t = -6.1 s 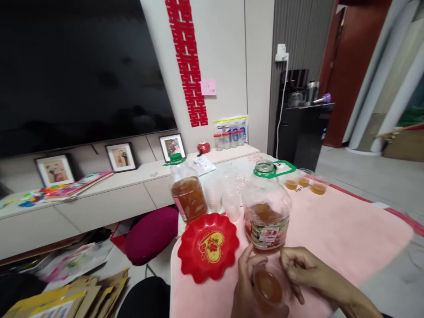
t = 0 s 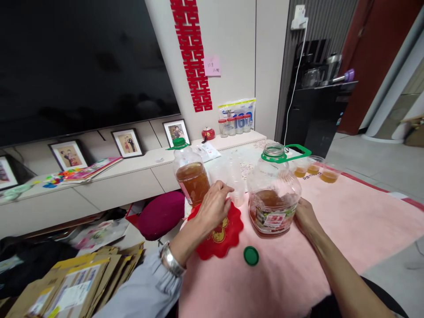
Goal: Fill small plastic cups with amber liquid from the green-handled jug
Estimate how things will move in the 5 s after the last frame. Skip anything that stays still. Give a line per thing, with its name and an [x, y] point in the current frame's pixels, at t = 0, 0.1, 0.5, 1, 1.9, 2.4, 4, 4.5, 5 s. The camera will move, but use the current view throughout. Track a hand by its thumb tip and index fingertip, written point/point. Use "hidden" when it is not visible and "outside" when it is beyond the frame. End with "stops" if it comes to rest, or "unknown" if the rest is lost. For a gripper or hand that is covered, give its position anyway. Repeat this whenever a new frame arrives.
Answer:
small clear plastic cup: hidden hidden hidden hidden hidden [228, 185] [216, 211] [216, 216] [216, 216]
left hand: [227, 200]/[234, 191] [228, 197]/[235, 189] [235, 197]/[233, 196] [234, 198]/[232, 196] [233, 195]/[231, 195] [231, 190]/[232, 192] [223, 225]/[226, 204] unknown
right hand: [283, 199]/[285, 203] [283, 199]/[284, 204] [283, 201]/[283, 204] [284, 203]/[282, 204] [283, 203]/[279, 203] [283, 204]/[279, 203] [283, 205]/[280, 202] [284, 199]/[278, 196] [299, 209]/[278, 191]

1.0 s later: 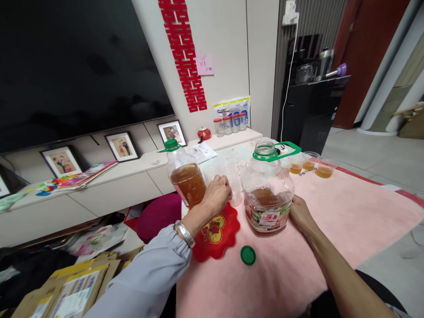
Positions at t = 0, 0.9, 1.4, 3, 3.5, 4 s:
small clear plastic cup: hidden hidden [224, 185] [212, 212] [212, 217] [212, 217]
left hand: [230, 198]/[228, 196] [229, 195]/[227, 195] [227, 190]/[228, 192] [218, 226]/[222, 205] unknown
right hand: [280, 200]/[279, 201] [279, 201]/[276, 200] [279, 202]/[275, 200] [279, 202]/[276, 199] [279, 196]/[274, 193] [294, 206]/[273, 189]

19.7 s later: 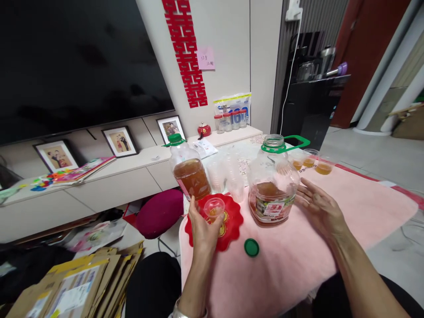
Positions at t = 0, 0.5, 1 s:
small clear plastic cup: [213, 210] [214, 209] [231, 222]
left hand: [220, 211]/[192, 196] [222, 211]/[198, 196] [242, 226]/[214, 202]
right hand: [311, 193]/[301, 180] [323, 196]/[312, 185] [316, 216]/[312, 221]

